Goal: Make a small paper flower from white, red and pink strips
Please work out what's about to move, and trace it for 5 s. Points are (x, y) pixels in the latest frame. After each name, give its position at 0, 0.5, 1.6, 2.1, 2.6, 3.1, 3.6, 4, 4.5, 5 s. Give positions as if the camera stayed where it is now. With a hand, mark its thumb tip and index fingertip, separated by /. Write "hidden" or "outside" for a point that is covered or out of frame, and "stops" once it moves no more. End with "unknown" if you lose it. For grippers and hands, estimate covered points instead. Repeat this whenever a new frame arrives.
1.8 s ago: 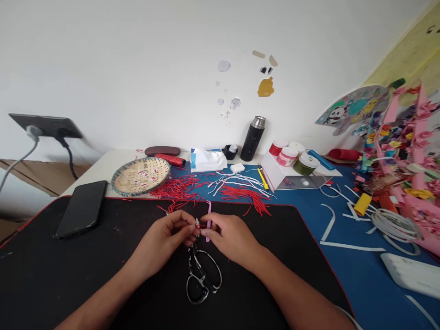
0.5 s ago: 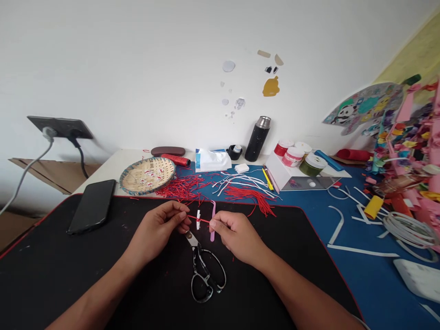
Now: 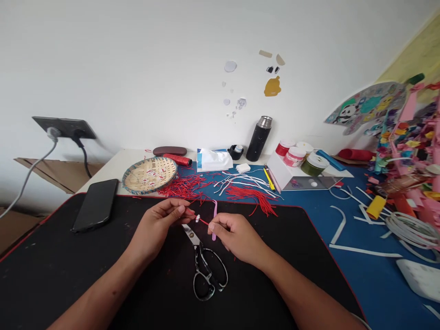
small white and red knotted strip flower: (198, 218) (195, 222) (203, 228) (203, 233) (204, 233) (205, 235) (202, 225) (203, 229) (203, 226) (207, 224)
left hand: (189, 206)/(189, 205) (190, 207)/(190, 205) (205, 223)/(206, 219) (207, 227)/(203, 233) (209, 226)/(204, 237) (211, 230)/(206, 241) (205, 220)/(204, 227) (204, 221)/(205, 228) (202, 219)/(205, 225) (208, 220)/(210, 221)
right hand: (211, 225)/(209, 236) (209, 220)/(206, 231) (209, 226)/(207, 232) (209, 225)/(206, 231) (209, 224)/(206, 230) (208, 226)/(205, 231) (205, 229)/(198, 229) (202, 232)/(198, 231) (203, 231)/(198, 232) (203, 226)/(201, 231)

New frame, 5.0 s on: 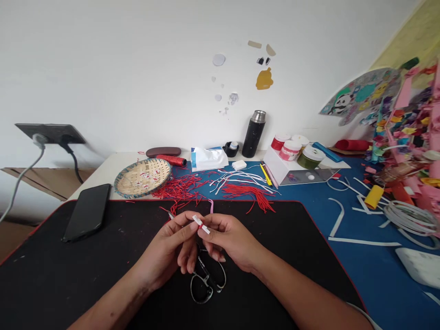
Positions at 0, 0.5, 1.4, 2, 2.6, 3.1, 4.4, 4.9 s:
small white and red knotted strip flower: (201, 225) (201, 226) (203, 222) (197, 225) (196, 226) (190, 227) (196, 230) (197, 228)
left hand: (201, 221)/(204, 222) (203, 227)/(202, 223) (201, 222)/(200, 231) (195, 217)/(195, 227) (197, 214)/(194, 224) (190, 214)/(191, 222) (197, 223)/(195, 231) (199, 219)/(197, 229)
right hand: (196, 228)/(196, 232) (199, 225)/(199, 232) (199, 231)/(199, 241) (198, 235)/(197, 244) (198, 237)/(196, 245) (198, 232)/(198, 241) (199, 222)/(200, 235) (200, 222)/(203, 236)

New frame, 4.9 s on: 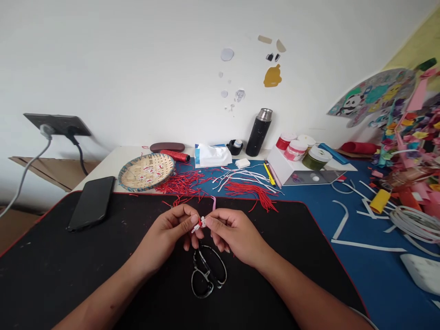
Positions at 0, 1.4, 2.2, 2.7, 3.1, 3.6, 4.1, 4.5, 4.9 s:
left hand: (202, 214)/(200, 225) (200, 230)/(200, 236) (203, 221)/(199, 229) (208, 231)/(202, 232) (205, 226)/(199, 228) (205, 226)/(201, 225) (203, 218)/(198, 226) (197, 216)/(194, 224) (194, 214)/(193, 222)
right hand: (203, 217)/(205, 232) (203, 226)/(202, 236) (199, 226)/(203, 236) (198, 232)/(207, 244) (201, 233)/(203, 243) stops

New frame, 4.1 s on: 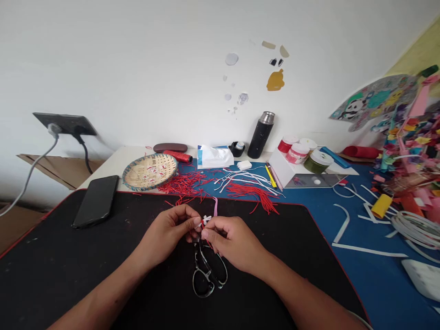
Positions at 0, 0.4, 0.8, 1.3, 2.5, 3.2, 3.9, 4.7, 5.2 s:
small white and red knotted strip flower: (205, 221) (198, 223) (197, 224) (196, 216) (207, 220) (206, 221) (206, 228) (206, 221) (206, 222)
left hand: (206, 218)/(200, 226) (200, 216)/(196, 224) (197, 214)/(195, 222) (196, 210)/(193, 215) (210, 226)/(206, 223) (209, 224)/(205, 232) (210, 231)/(205, 238) (209, 226)/(209, 220) (208, 226)/(208, 223)
right hand: (203, 233)/(204, 243) (203, 233)/(205, 245) (202, 234)/(204, 245) (201, 232)/(202, 243) (208, 215)/(209, 223) (210, 214)/(207, 222) (208, 222)/(207, 230) (209, 217)/(208, 224) (209, 216)/(211, 226)

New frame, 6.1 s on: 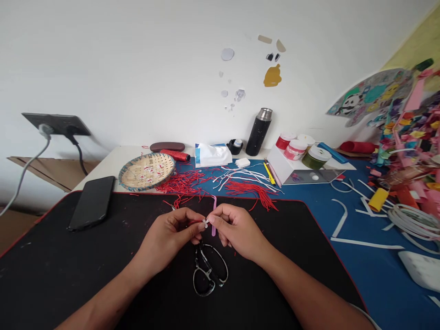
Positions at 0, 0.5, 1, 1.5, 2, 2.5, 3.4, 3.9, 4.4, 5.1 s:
small white and red knotted strip flower: (206, 223) (206, 221) (206, 221) (204, 214) (206, 217) (208, 224) (201, 219) (201, 216) (205, 219) (206, 219)
left hand: (209, 225)/(206, 226) (209, 224)/(207, 221) (210, 224)/(209, 222) (205, 218)/(204, 215) (209, 222)/(206, 219) (211, 228)/(207, 223) (206, 221)/(201, 213) (207, 218)/(199, 219) (208, 221)/(206, 220) (210, 224)/(210, 217)
right hand: (207, 215)/(210, 225) (208, 215)/(209, 224) (208, 213)/(209, 223) (210, 209)/(206, 215) (210, 209)/(209, 219) (208, 211)/(209, 220) (206, 214)/(205, 221) (207, 217)/(206, 223) (208, 218)/(206, 224) (209, 215)/(207, 221)

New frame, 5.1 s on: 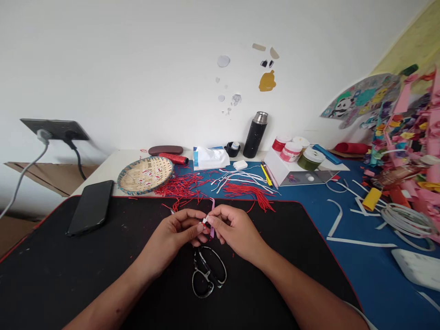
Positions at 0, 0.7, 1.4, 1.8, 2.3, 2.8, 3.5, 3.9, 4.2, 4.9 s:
small white and red knotted strip flower: (205, 221) (200, 214) (195, 208) (192, 206) (192, 206) (184, 201) (188, 204) (190, 207) stops
pink curved tweezers: (212, 220) (212, 220) (209, 216) (212, 219) (211, 218) (210, 225) (212, 229) (212, 221) (211, 222) (213, 218)
left hand: (208, 226)/(208, 220) (203, 219)/(205, 212) (198, 213)/(200, 207) (196, 212)/(198, 205) (196, 213)/(197, 208) (189, 208)/(187, 203) (193, 210)/(192, 207) (195, 212)/(194, 208) stops
right hand: (208, 217)/(206, 223) (211, 212)/(210, 219) (210, 216)/(213, 217) (208, 212)/(213, 217) (204, 216)/(211, 215) (202, 221)/(201, 218) (201, 219)/(203, 228) (206, 215)/(208, 221) stops

